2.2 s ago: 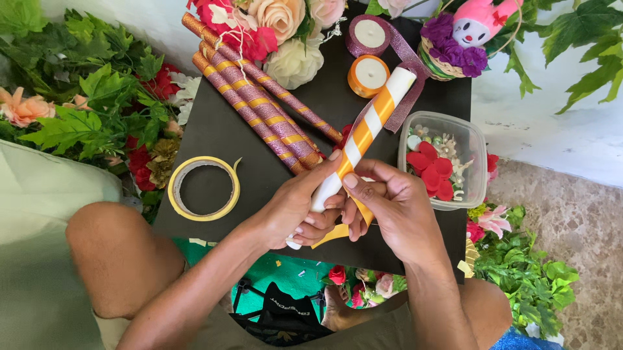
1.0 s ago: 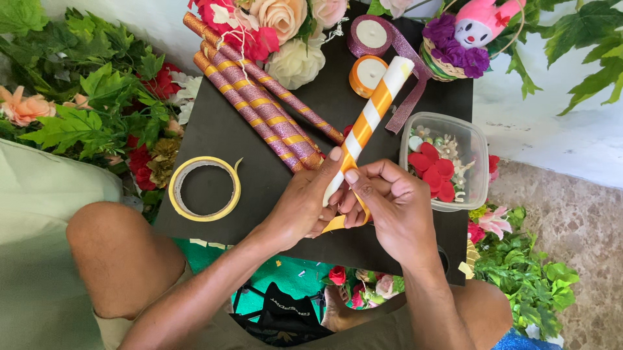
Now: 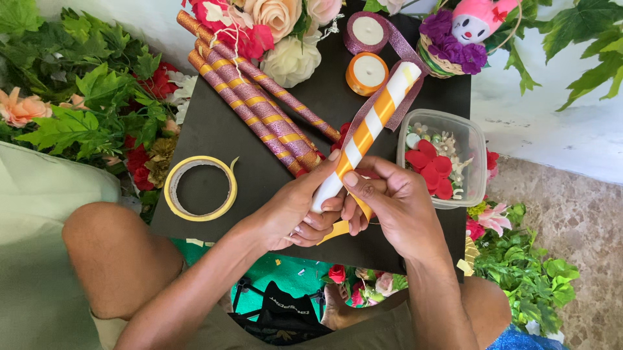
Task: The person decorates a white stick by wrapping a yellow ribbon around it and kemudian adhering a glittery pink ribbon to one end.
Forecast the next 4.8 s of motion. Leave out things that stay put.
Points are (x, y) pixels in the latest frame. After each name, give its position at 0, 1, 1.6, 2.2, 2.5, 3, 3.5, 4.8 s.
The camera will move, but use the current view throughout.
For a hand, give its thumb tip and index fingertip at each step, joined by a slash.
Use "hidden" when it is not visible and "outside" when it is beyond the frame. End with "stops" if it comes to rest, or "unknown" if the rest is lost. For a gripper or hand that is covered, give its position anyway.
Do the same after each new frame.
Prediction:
white stick wrapped with yellow ribbon: (354, 152) (356, 139) (357, 143) (359, 150) (368, 143) (363, 137) (357, 133) (369, 132)
left hand: (337, 147)/(325, 206) (340, 148)/(331, 200) (338, 145)/(327, 200) (338, 149)/(326, 204) (349, 155)/(349, 211) (341, 153)/(336, 205) (337, 144)/(330, 199) (345, 155)/(343, 204)
right hand: (343, 176)/(335, 171) (349, 174)/(343, 181) (346, 175)/(343, 187) (346, 179)/(337, 183) (354, 174)/(348, 178) (350, 174)/(342, 174) (346, 172)/(343, 179) (352, 172)/(346, 170)

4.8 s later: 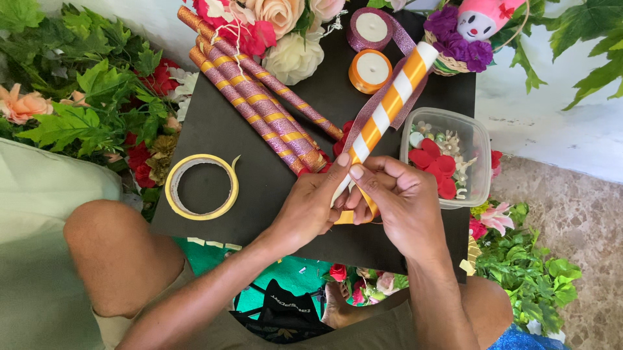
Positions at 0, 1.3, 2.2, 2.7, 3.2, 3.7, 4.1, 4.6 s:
white stick wrapped with yellow ribbon: (372, 130) (364, 129) (371, 124) (357, 115) (362, 122) (371, 129) (358, 140) (326, 145)
left hand: (347, 154)/(345, 204) (334, 144)/(327, 201) (347, 152)/(345, 204) (330, 139)/(327, 196) (331, 142)/(328, 198) (344, 156)/(359, 202) (345, 197)/(344, 191) (342, 192)/(342, 189)
right hand: (355, 171)/(348, 169) (349, 175)/(344, 168) (352, 170)/(345, 166) (346, 172)/(342, 178) (346, 175)/(342, 173) (352, 183)/(343, 180) (346, 211)/(339, 207) (358, 198)/(355, 174)

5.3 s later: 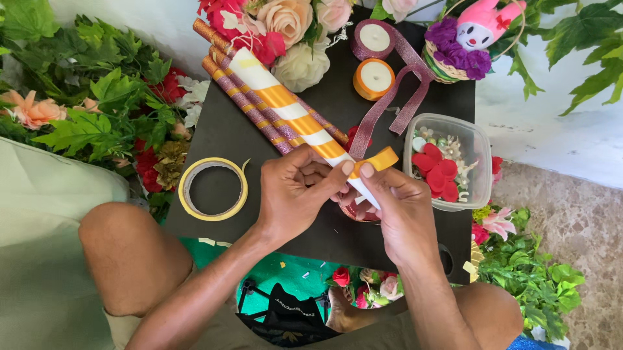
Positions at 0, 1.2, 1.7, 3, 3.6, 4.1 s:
white stick wrapped with yellow ribbon: (310, 129) (313, 151) (311, 156) (306, 159) stops
left hand: (352, 168)/(347, 160) (348, 160)/(356, 161) (347, 155)/(350, 157) (349, 167)/(349, 161) stops
right hand: (363, 172)/(353, 175) (363, 171)/(362, 159) (360, 172)/(360, 167) stops

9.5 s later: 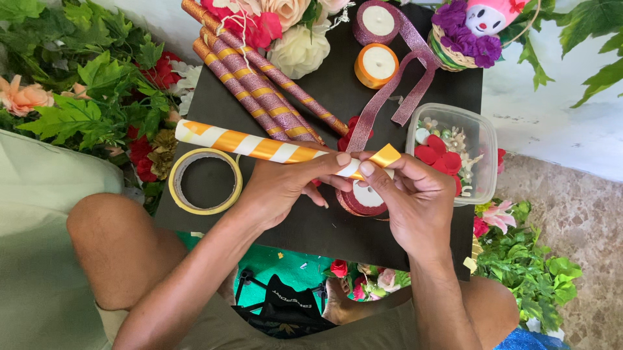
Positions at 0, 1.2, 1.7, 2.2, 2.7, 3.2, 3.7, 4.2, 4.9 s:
white stick wrapped with yellow ribbon: (285, 153) (283, 152) (280, 153) (280, 152) (272, 153) (270, 152) (265, 161) (292, 143) (260, 198)
left hand: (353, 161)/(352, 154) (350, 160)/(348, 162) (352, 164)/(353, 161) (349, 163)/(350, 157) (349, 173)/(350, 155) (348, 175)/(349, 152) (343, 190)/(351, 165) (371, 228)/(357, 189) (324, 224)/(317, 231)
right hand: (361, 167)/(362, 161) (362, 168)/(362, 162) (362, 169)/(365, 159) (361, 171)/(363, 162) (364, 167)/(365, 157) (365, 166)/(368, 153) (364, 181)/(354, 176) (366, 187)/(369, 164) (345, 217)/(341, 197)

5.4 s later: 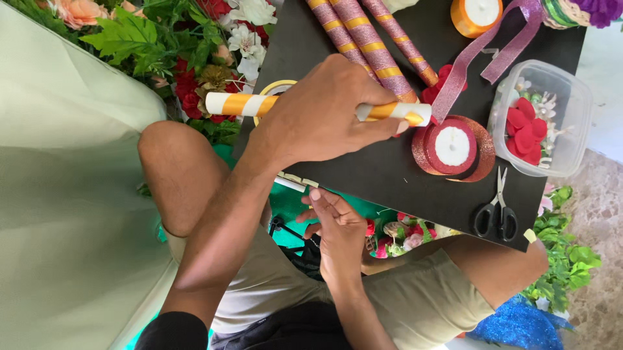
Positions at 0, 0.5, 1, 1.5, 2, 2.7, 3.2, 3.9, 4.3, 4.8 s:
white stick wrapped with yellow ribbon: (318, 109) (319, 113) (321, 114) (317, 117) (331, 127) (332, 128) (332, 126) (330, 127) (335, 135) (347, 151)
small piece of tape: (310, 183) (309, 182) (308, 181) (349, 203) (432, 147) (428, 143) (430, 140) (434, 140) hidden hidden
left hand: (400, 124)/(355, 123) (405, 126)/(353, 125) (405, 130)/(356, 129) (395, 134)/(351, 133) (408, 150)/(363, 154) (406, 151)/(362, 156) (411, 151)/(366, 151) (410, 156)/(389, 156) (416, 171)/(420, 162) (419, 189)/(384, 185)
right hand: (315, 192)/(308, 193) (315, 185)/(314, 193) (315, 186)/(313, 195) (350, 209)/(356, 209) (428, 155)/(433, 154) (420, 151)/(429, 149) (421, 150)/(434, 148) (428, 148)/(421, 150) (439, 151)/(436, 158) (536, 296)/(511, 265)

